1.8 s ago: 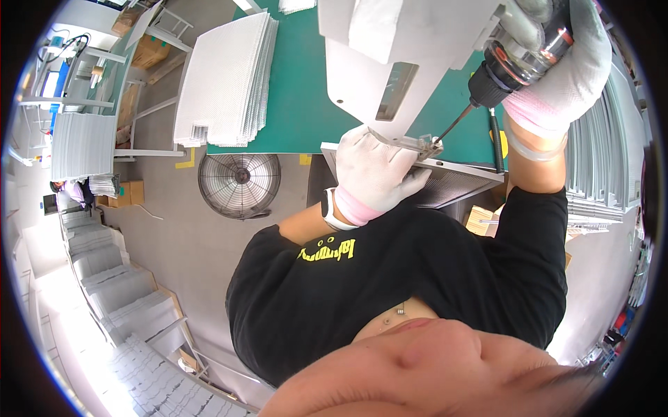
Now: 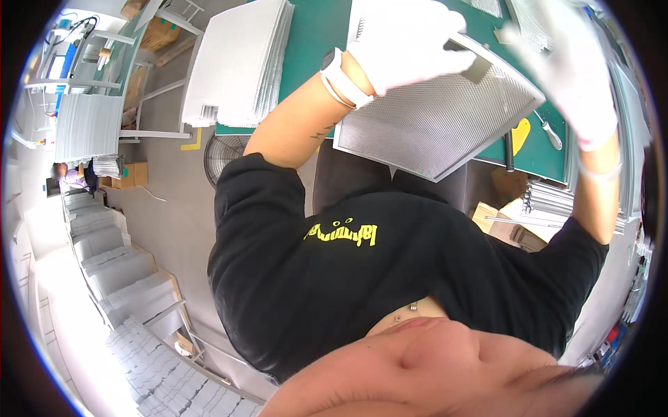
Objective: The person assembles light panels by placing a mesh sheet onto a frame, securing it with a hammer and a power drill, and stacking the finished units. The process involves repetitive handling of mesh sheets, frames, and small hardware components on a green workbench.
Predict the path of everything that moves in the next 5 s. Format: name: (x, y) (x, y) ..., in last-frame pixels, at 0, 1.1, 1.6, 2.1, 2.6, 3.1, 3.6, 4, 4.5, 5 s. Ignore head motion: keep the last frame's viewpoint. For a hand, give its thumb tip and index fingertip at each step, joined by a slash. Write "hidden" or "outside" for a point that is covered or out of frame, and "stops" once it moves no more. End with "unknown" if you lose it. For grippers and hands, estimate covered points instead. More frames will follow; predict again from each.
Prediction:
framed mesh panel: (433, 109) (634, 136) (625, 119) stops
notched mesh sheet: (232, 60) (199, 29) (390, 71) (393, 67) (393, 67) (393, 67) hidden hidden hidden hidden
notched mesh sheet: hidden outside outside outside outside outside (394, 54) (392, 64) (392, 65) (398, 62)
left hand: (470, 53)/(453, 36) (159, 97)/(157, 90) (404, 143)/(385, 117) outside outside outside (357, 99)/(346, 69) (359, 100)/(347, 72) (359, 102)/(347, 74) (360, 101)/(357, 67)
right hand: (508, 52)/(500, 7) (633, 194)/(641, 191) (427, 86)/(422, 64) outside outside outside (434, 113)/(443, 88) (431, 115)/(439, 91) (431, 115)/(439, 94) (471, 8)/(481, 6)

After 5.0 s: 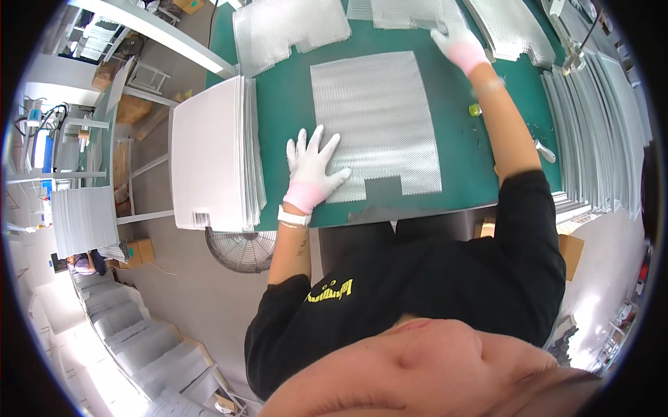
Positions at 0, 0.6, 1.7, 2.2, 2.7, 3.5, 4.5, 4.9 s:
notched mesh sheet: (412, 10) outside (374, 136) (373, 139) stops
notched mesh sheet: (289, 26) (289, 26) (289, 26) (289, 26) (289, 26) (289, 26) (289, 26) (273, 36)
left hand: (345, 173)/(334, 138) (340, 175)/(317, 145) (342, 189)/(318, 165) (343, 190)/(320, 167) (345, 193)/(315, 166) (349, 191)/(332, 159) (360, 190)/(338, 168) (360, 185)/(341, 168)
right hand: (433, 34)/(442, 27) outside (429, 164)/(433, 133) (423, 166)/(428, 138) (423, 167)/(428, 139) (425, 156)/(428, 125) (341, 29)/(341, 20) (309, 12)/outside

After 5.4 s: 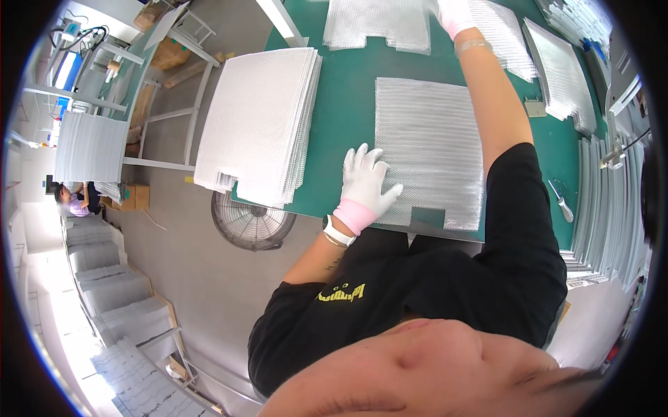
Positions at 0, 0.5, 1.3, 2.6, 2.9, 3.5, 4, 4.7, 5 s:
notched mesh sheet: (381, 13) (379, 16) (452, 140) (433, 152) (432, 146) (442, 144) hidden hidden hidden
notched mesh sheet: (561, 73) (561, 73) (561, 73) (561, 73) (561, 73) (578, 109) (445, 130) (429, 146) (427, 143)
left hand: (399, 187)/(385, 168) (399, 185)/(384, 169) (343, 167)/(377, 153) (385, 190)/(368, 157) (384, 190)/(387, 159) (422, 193)/(418, 159) (400, 175)/(380, 141) (400, 180)/(384, 147) (400, 180)/(384, 146)
right hand: outside (416, 14)/(421, 2) (503, 169)/(505, 148) (463, 189)/(476, 166) (530, 112)/(535, 110) (558, 113)/(581, 101) (484, 191)/(512, 156) (466, 188)/(483, 162) (463, 189)/(479, 164)

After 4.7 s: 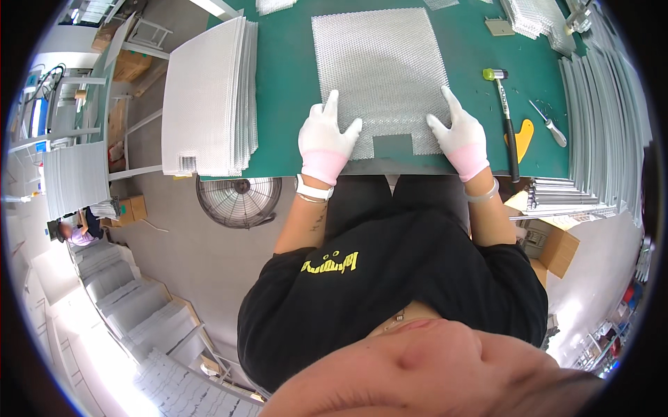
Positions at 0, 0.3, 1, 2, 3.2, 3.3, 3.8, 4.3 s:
notched mesh sheet: (379, 81) (378, 79) (385, 106) (386, 107) (386, 107) (386, 107) (397, 123) (401, 129)
gray-green plastic latch: (499, 27) (499, 27) (490, 22) (393, 198) (396, 186) (396, 185) (433, 202) (437, 212)
left hand: (357, 124)/(332, 94) (357, 123)/(332, 93) (360, 150)/(351, 115) (369, 174)/(381, 181) (387, 212)/(394, 198) (390, 215)/(397, 204) (434, 176)/(445, 144) (434, 186)/(445, 154)
right hand: (431, 118)/(445, 86) (429, 119)/(442, 90) (508, 31)/(488, 14) (397, 195)/(398, 189) (410, 178)/(401, 180) (403, 178)/(391, 181) (443, 176)/(434, 172) (446, 179)/(439, 172)

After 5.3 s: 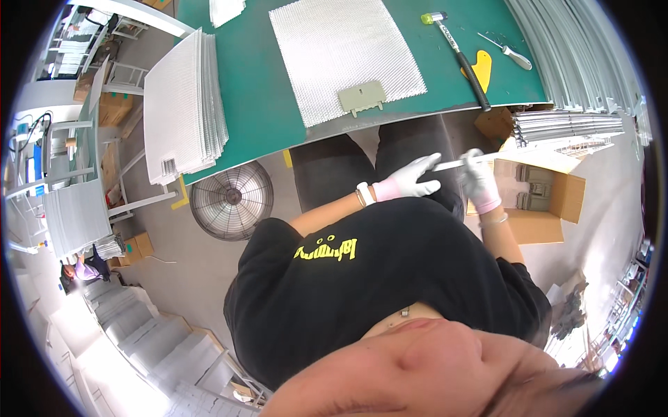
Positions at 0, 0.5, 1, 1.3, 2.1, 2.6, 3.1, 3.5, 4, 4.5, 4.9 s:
notched mesh sheet: (344, 54) (344, 54) (344, 54) (344, 54) (344, 54) (344, 54) (328, 33) (316, 9) outside outside outside
gray-green plastic latch: (361, 97) (361, 97) (361, 97) (361, 97) (361, 97) (361, 97) (346, 85) (347, 113) (249, 29) (313, 70) (298, 91)
aluminum frame strip: (470, 161) (384, 204) (411, 216) (445, 168) (430, 176) (443, 161) (440, 163) (447, 184) (326, 141) (333, 118) (322, 127)
left hand: (436, 187)/(439, 161) (152, 220)/(185, 194) (341, 135)/(308, 111) (402, 119)/(417, 115) (405, 59)/(415, 60) (385, 108)/(393, 89) (287, 103)/(282, 77) (268, 135)/(243, 99) (181, 73)/(178, 80) (261, 95)/(250, 81) (199, 71)/(189, 77)
right hand: (467, 159)/(469, 161) (597, 166)/(592, 162) (432, 30)/(421, 35) (430, 93)/(420, 83) (421, 111)/(422, 83) (395, 61)/(393, 60) (407, 65)/(403, 60) (431, 82)/(422, 74) outside/(426, 0) (386, 38)/(381, 18) outside/(429, 1)

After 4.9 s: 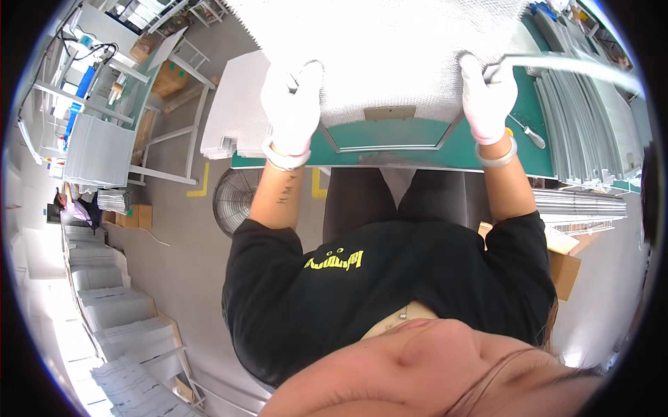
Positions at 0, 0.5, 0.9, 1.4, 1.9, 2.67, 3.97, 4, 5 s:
notched mesh sheet: (388, 52) (386, 90) (383, 87) (407, 179) (400, 163) (368, 75) (377, 64) (379, 63) (343, 76)
gray-green plastic latch: (389, 113) (389, 139) (385, 132) (389, 131) (386, 124) (377, 123) (378, 101) (380, 102) (356, 118)
aluminum frame strip: (387, 147) (388, 148) (385, 142) (387, 132) (386, 127) (379, 137) (384, 122) (385, 122) (371, 132)
left hand: (312, 73)/(302, 73) (336, 129)/(330, 116) (296, 97)/(291, 78) (352, 198)/(370, 182) (339, 178)/(346, 163) (299, 50)/(290, 42) (317, 94)/(313, 79) (316, 94)/(313, 79) (304, 70)/(278, 61)
right hand: (460, 58)/(477, 80) (446, 110)/(447, 100) (481, 59)/(475, 53) (503, 228)/(506, 205) (506, 198)/(501, 182) (408, 137)/(435, 104) (480, 62)/(500, 18) (483, 62)/(491, 20) (419, 66)/(380, 43)

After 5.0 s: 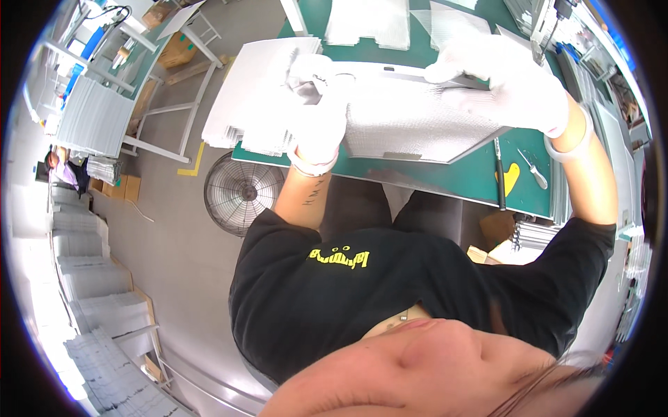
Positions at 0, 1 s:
right hand: (462, 102)/(429, 68) (447, 89)/(416, 61)

